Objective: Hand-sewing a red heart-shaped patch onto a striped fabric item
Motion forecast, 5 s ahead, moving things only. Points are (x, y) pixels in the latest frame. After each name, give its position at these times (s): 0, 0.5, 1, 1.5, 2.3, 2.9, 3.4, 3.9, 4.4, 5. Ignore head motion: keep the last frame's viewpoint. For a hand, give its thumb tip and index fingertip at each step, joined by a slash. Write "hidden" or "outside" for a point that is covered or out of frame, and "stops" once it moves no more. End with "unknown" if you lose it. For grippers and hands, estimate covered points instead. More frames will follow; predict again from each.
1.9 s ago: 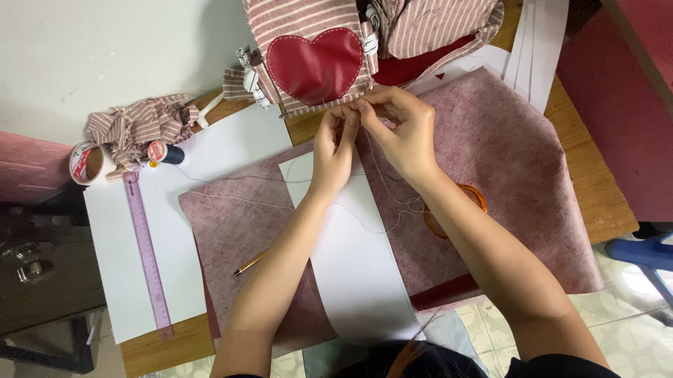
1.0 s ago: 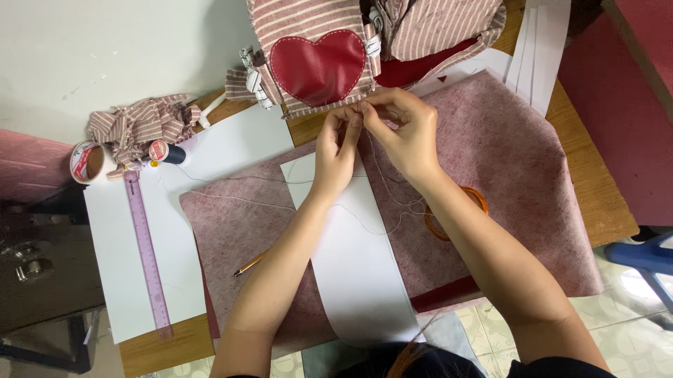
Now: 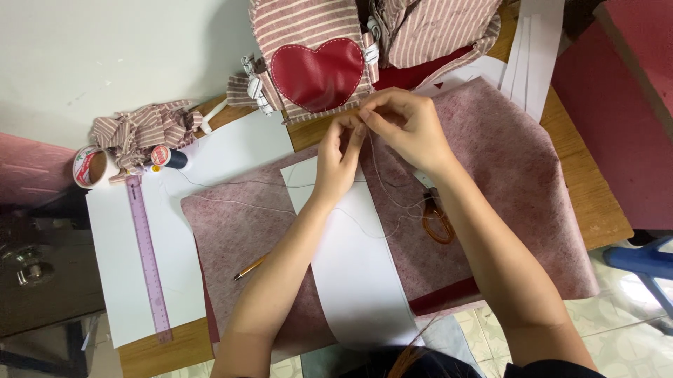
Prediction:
sewing needle: hidden hidden hidden hidden (376, 108) (364, 111) (351, 103) (347, 101) (353, 98) (338, 102)
left hand: (362, 123)/(363, 127) (368, 126)/(368, 127) (367, 130)/(367, 132) (369, 131)/(370, 130) (369, 130)/(367, 130) (357, 122)/(360, 121) (353, 122)/(357, 121) (348, 120)/(352, 119) (352, 125)/(349, 100) (344, 122)/(349, 109)
right hand: (365, 112)/(362, 108) (375, 99)/(376, 96) (382, 103)/(373, 102) (376, 114)/(375, 113) (380, 97)/(375, 97) (367, 125)/(363, 117) (379, 121)/(377, 114) (400, 108)/(397, 99) (450, 61)/(443, 45) (614, 39)/(650, 15)

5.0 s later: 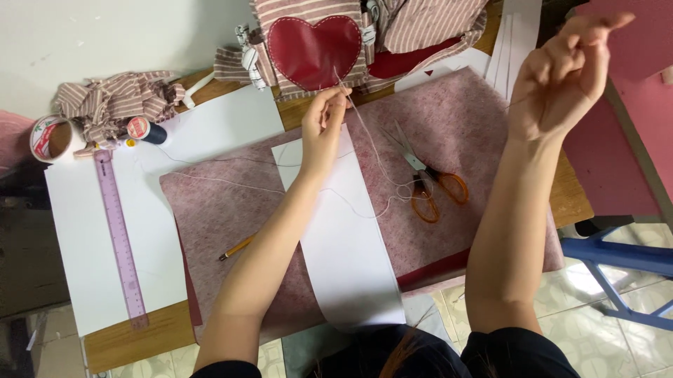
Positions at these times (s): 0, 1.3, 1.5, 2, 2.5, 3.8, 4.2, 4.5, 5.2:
left hand: (344, 100)/(348, 88) (357, 98)/(356, 90) (355, 98)/(357, 90) (354, 97)/(357, 90) (354, 102)/(358, 95) (353, 103)/(357, 95) (356, 102)/(360, 94) (359, 98)/(361, 92) (360, 104)/(363, 101)
right hand: (593, 35)/(627, 14) (370, 86)/(368, 82) (368, 87)/(369, 82) (376, 83)/(371, 78) (368, 85)/(366, 67) (364, 92)/(363, 83) (368, 92)/(368, 86) (364, 89)/(368, 82) (369, 94)/(369, 93)

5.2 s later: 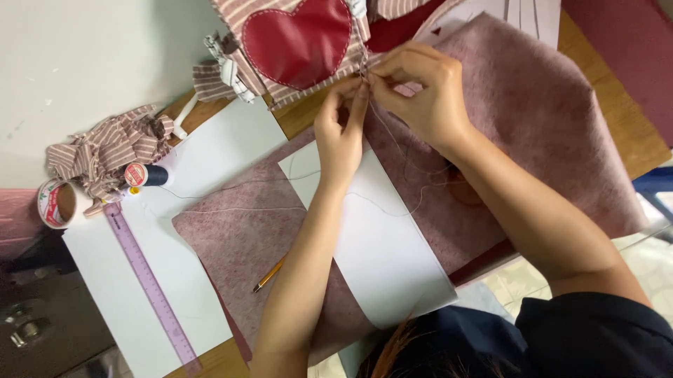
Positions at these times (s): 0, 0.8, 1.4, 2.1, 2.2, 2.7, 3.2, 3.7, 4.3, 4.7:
right hand: (373, 76)/(374, 76) (377, 74)/(378, 74) (376, 76)/(376, 77) (375, 73)/(371, 75) (376, 76)/(368, 70) (373, 74)/(369, 63) (381, 63)/(378, 62) (376, 69)/(372, 61) stops

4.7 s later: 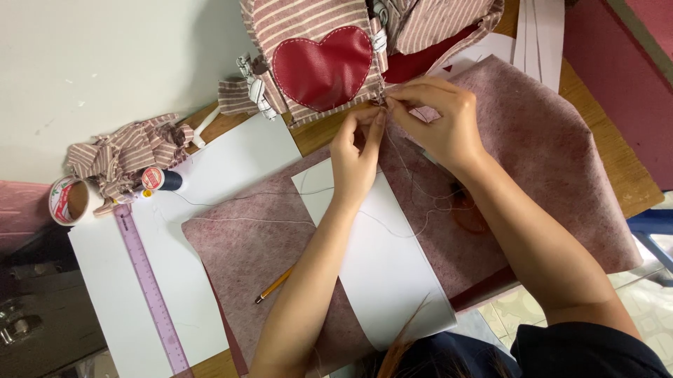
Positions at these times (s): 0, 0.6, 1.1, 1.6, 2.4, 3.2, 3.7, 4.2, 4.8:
strand of dark thread: (278, 193) (277, 195) (276, 194) (277, 194) (277, 194) (276, 194) (276, 193) (277, 193) (291, 198)
strand of pale pink thread: (410, 177) (408, 180) (408, 180) (410, 180) (409, 180) (410, 179) (409, 180) (409, 179) (421, 189)
left hand: (382, 113)/(383, 111) (381, 118)/(382, 114) (382, 119)/(385, 114) (384, 119)/(385, 114) (386, 120)/(387, 116) (386, 119)/(386, 115) (384, 119)/(386, 115) (384, 119)/(385, 116) (400, 131)/(399, 123)
right hand: (391, 98)/(389, 92) (390, 101)/(388, 95) (388, 101)/(386, 96) (391, 100)/(387, 94) (391, 98)/(389, 93) (393, 100)/(391, 95) (395, 100)/(393, 96) (402, 87)/(400, 88) (547, 26)/(539, 31)

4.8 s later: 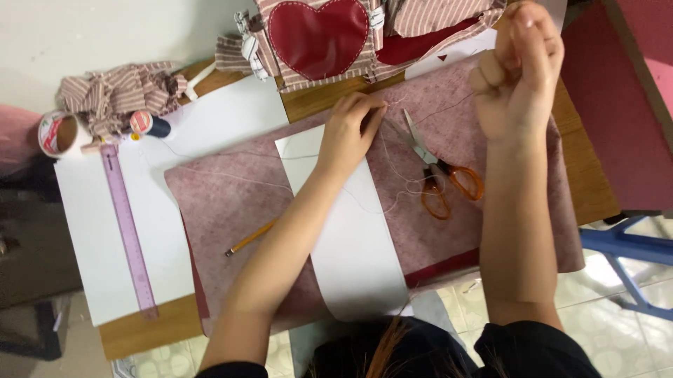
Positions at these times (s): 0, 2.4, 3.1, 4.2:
strand of dark thread: (268, 156) hidden hidden (134, 244)
strand of pale pink thread: (393, 168) hidden (373, 181) (373, 181)
left hand: (384, 110)/(384, 103) (305, 144)/(294, 141) (210, 172)/(216, 143) outside
right hand: (521, 22)/(514, 26) (359, 139)/(350, 117) (279, 139)/(275, 135) (313, 155)/(309, 141)

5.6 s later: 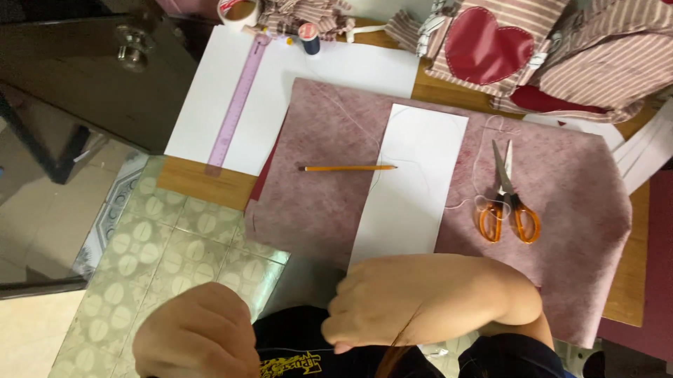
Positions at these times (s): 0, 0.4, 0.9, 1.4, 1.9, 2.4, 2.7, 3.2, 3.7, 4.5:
spool of dark thread: (309, 39) (309, 39) (301, 35) (380, 62) (459, 32) (443, 19) (456, 55) (470, 101) (480, 117) outside
strand of dark thread: (374, 187) (380, 210) (366, 224) (367, 235) (407, 189) (401, 173) (403, 178) (418, 196) (409, 200) (403, 163)
left hand: outside/(247, 377) (285, 159)/(297, 138) (307, 41)/(298, 23) (359, 67)/(374, 30) (431, 46)/outside (414, 31)/outside (427, 55)/outside (445, 123)/(477, 70) (446, 137)/(483, 85) (443, 26)/outside
right hand: (335, 354)/(365, 340) (365, 357)/(389, 344) (370, 245)/(353, 222) (416, 82)/(406, 42) (532, 66)/(520, 26) (463, 65)/(470, 58) (470, 45)/(474, 42) (574, 23)/(569, 30) (551, 36)/(550, 36) (450, 59)/(449, 57)

